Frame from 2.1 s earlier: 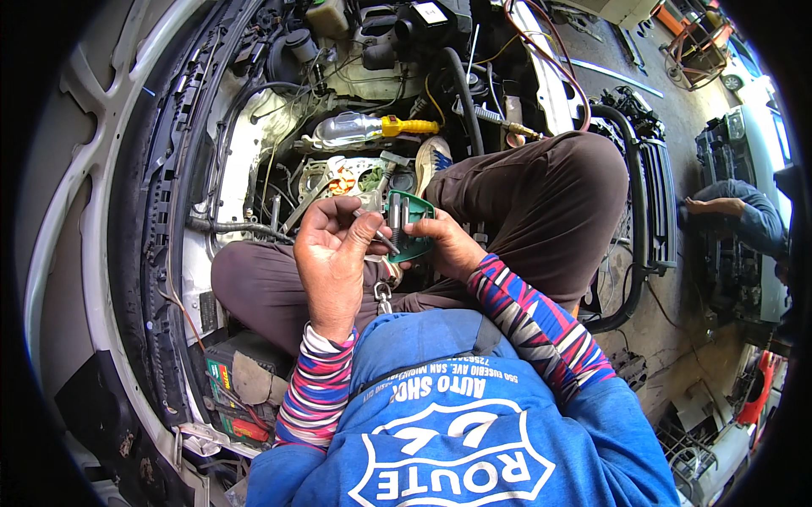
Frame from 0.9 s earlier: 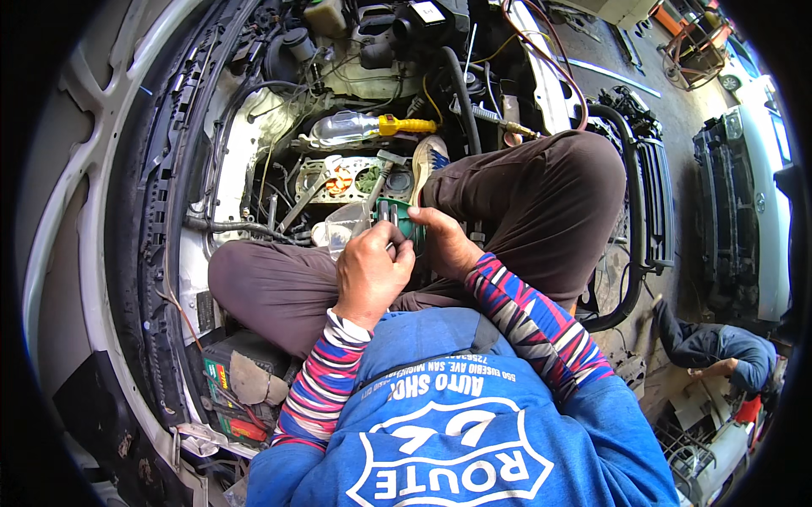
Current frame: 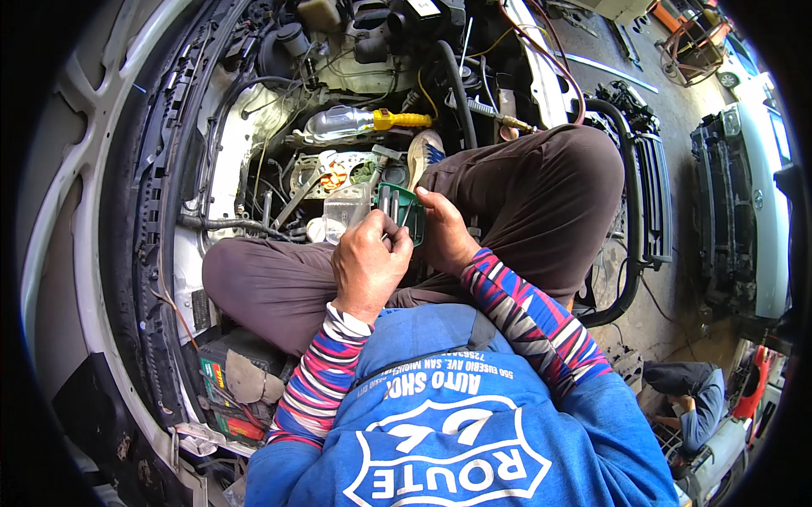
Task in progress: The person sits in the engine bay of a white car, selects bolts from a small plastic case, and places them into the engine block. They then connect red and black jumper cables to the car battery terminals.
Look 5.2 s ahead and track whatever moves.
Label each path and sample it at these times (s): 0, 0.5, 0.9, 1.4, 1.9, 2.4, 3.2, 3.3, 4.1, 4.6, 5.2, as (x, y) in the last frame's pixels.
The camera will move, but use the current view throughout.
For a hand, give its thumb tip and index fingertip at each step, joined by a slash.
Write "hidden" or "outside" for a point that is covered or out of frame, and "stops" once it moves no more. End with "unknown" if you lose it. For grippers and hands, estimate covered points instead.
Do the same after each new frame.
green plastic bit case with clear lid: (398, 215) (401, 215) (397, 210) (399, 211) (402, 214) (402, 216) (402, 225) (398, 222) (415, 204) (425, 197) (412, 212)
steel screw extractor bit: (400, 223) (373, 236) hidden hidden hidden (394, 222) hidden hidden hidden hidden hidden
left hand: (402, 229)/(390, 234) (385, 232)/(387, 228) (405, 229)/(394, 230) (406, 233)/(394, 234) (384, 225)/(394, 211) (384, 217)/(384, 202) (388, 205)/(386, 191) (375, 209)/(375, 196) (322, 266)/(313, 254) (219, 371)/(218, 381) (161, 381)/(168, 385)
right hand: (419, 189)/(387, 202) (422, 188)/(387, 198) (414, 193)/(387, 205) (417, 192)/(386, 200) (417, 198)/(388, 205) (420, 196)/(386, 201) (416, 205)/(385, 212) (417, 207)/(386, 210) (430, 202)/(405, 193) (444, 193)/(426, 188) (431, 203)/(399, 194)

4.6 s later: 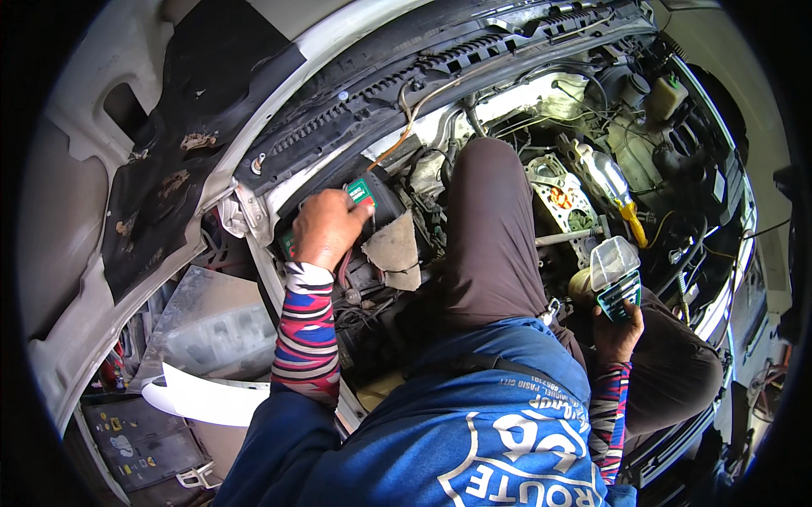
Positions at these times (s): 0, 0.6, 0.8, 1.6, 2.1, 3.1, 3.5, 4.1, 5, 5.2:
steel screw extractor bit: hidden (343, 177) hidden hidden hidden (606, 295) (601, 278) (607, 296) stops
left hand: (368, 207)/(348, 209) (339, 153)/(334, 162) (531, 200)/(530, 190) (596, 305)/(621, 285) (597, 303)/(611, 280) (610, 302)/(602, 291) (611, 290)/(599, 289) (611, 303)/(603, 295) stops
right hand: (630, 303)/(623, 287) (628, 303)/(617, 274) (639, 301)/(624, 270) (639, 288)/(605, 268) (637, 288)/(600, 269) (643, 292)/(606, 265) (647, 294)/(608, 264) (648, 293)/(608, 264) (643, 290)/(601, 262) (642, 289)/(603, 262)

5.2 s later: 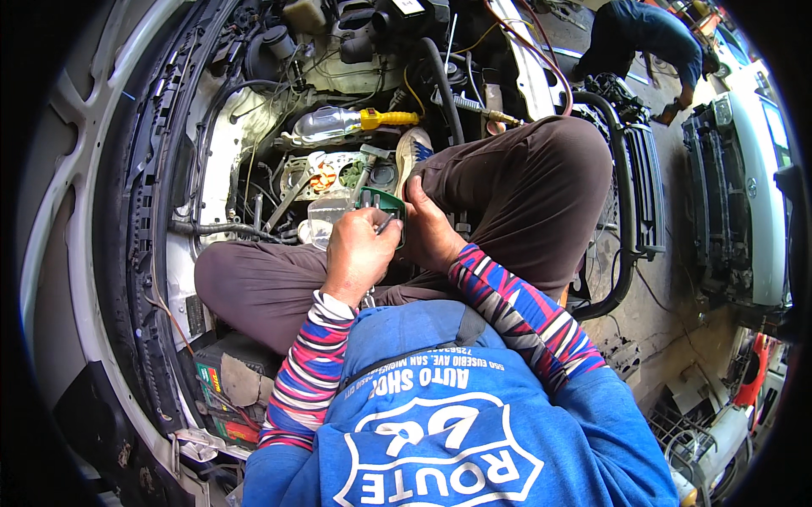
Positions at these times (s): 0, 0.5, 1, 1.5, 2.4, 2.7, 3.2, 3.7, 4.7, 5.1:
green plastic bit case with clear lid: (382, 212) (386, 216) (386, 218) (383, 222) (390, 234) (391, 226) (383, 223) stops
steel screw extractor bit: (386, 222) (377, 221) (365, 213) (375, 228) (377, 206) (377, 190) (361, 205) (370, 225) (374, 229) (373, 232)
left hand: (396, 222)/(388, 228) (390, 218)/(380, 227) (375, 207)/(373, 214) (370, 210)/(369, 198) (390, 206)/(380, 201) (388, 191)/(379, 184) (352, 212)/(356, 198) (367, 218)/(361, 197) (368, 225)/(376, 205) (364, 224)/(374, 208)
right hand: (414, 175)/(361, 204) (418, 173)/(365, 201) (415, 173)/(362, 202) (408, 181)/(365, 199) (405, 189)/(372, 206) (413, 176)/(368, 197) (400, 193)/(363, 204) (391, 219)/(367, 212) stops

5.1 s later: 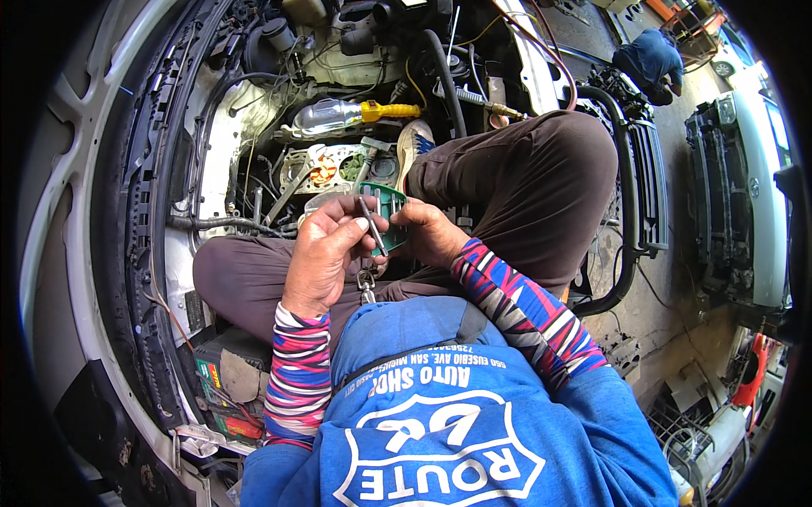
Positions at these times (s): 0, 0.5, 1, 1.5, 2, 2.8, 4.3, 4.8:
green plastic bit case with clear lid: (384, 218) (384, 216) (384, 216) (384, 216) (384, 218) (386, 212) (382, 195) (376, 165)
left hand: (364, 219)/(374, 202) (371, 224)/(375, 212) (374, 223)/(377, 216) (370, 224)/(377, 210) (358, 220)/(364, 200) (380, 231)/(392, 217) (363, 178)/(357, 164) (366, 168)/(357, 142)

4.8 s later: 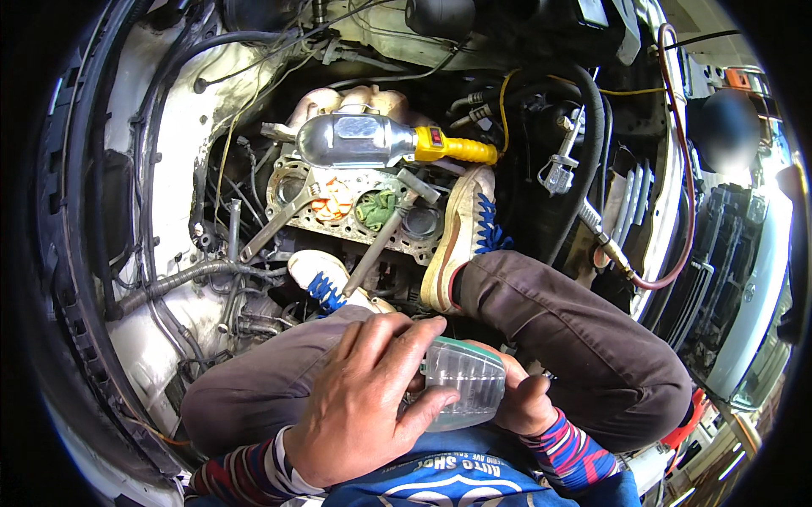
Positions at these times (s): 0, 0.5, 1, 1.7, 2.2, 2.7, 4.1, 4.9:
green plastic bit case with clear lid: (462, 383) (443, 368) (477, 326) (150, 450) (159, 452) stops
metal air blow gun with red hose: (560, 171) (560, 171) (560, 171) (560, 171) (560, 171) (560, 171) (561, 165) (615, 195)
left hand: (447, 391)/(436, 325) (442, 378)/(427, 348) (443, 353)/(438, 303) (158, 461)/(152, 453) (164, 462)/(154, 469) (214, 369)/(195, 318) (271, 355)/(264, 297) (347, 327)/(326, 291)
right hand: (504, 391)/(432, 350) (449, 403)/(443, 317) (497, 355)/(479, 325) (560, 281)/(559, 250) (533, 308)/(538, 265) (570, 208)/(591, 180) (562, 167)/(584, 160) (640, 233)/(639, 185)

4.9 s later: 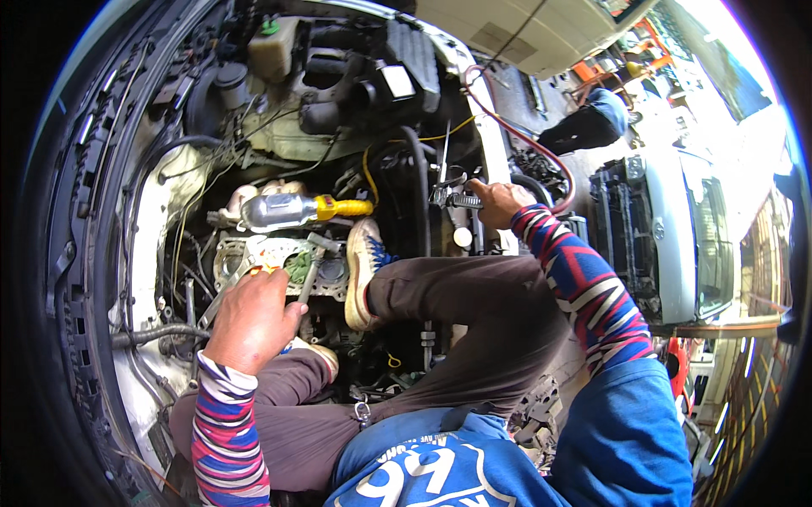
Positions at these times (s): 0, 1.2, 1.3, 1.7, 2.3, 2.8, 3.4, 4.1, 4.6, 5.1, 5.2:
metal air blow gun with red hose: (457, 198) (433, 368) (433, 366) (422, 332) (425, 357) (426, 381) (429, 391) (422, 377) (417, 416) (377, 407) (377, 407)
left hand: (297, 308)/(279, 287) (408, 328)/(422, 345) (414, 326)/(423, 348) (412, 292)/(403, 302) (406, 315)/(405, 336) (405, 343)/(397, 369) (413, 357)/(408, 380) (392, 343)/(377, 366) (292, 357)/(291, 351) (295, 367)/(287, 361) (294, 365)/(288, 359)
right hand: (485, 212)/(472, 184) (464, 362)/(443, 335) (464, 359)/(449, 340) (451, 330)/(454, 319) (455, 343)/(456, 339) (452, 364)/(454, 362) (457, 375)/(454, 368) (458, 365)/(445, 355) (450, 392)/(437, 386) (395, 385)/(385, 380) (397, 385)/(389, 381)

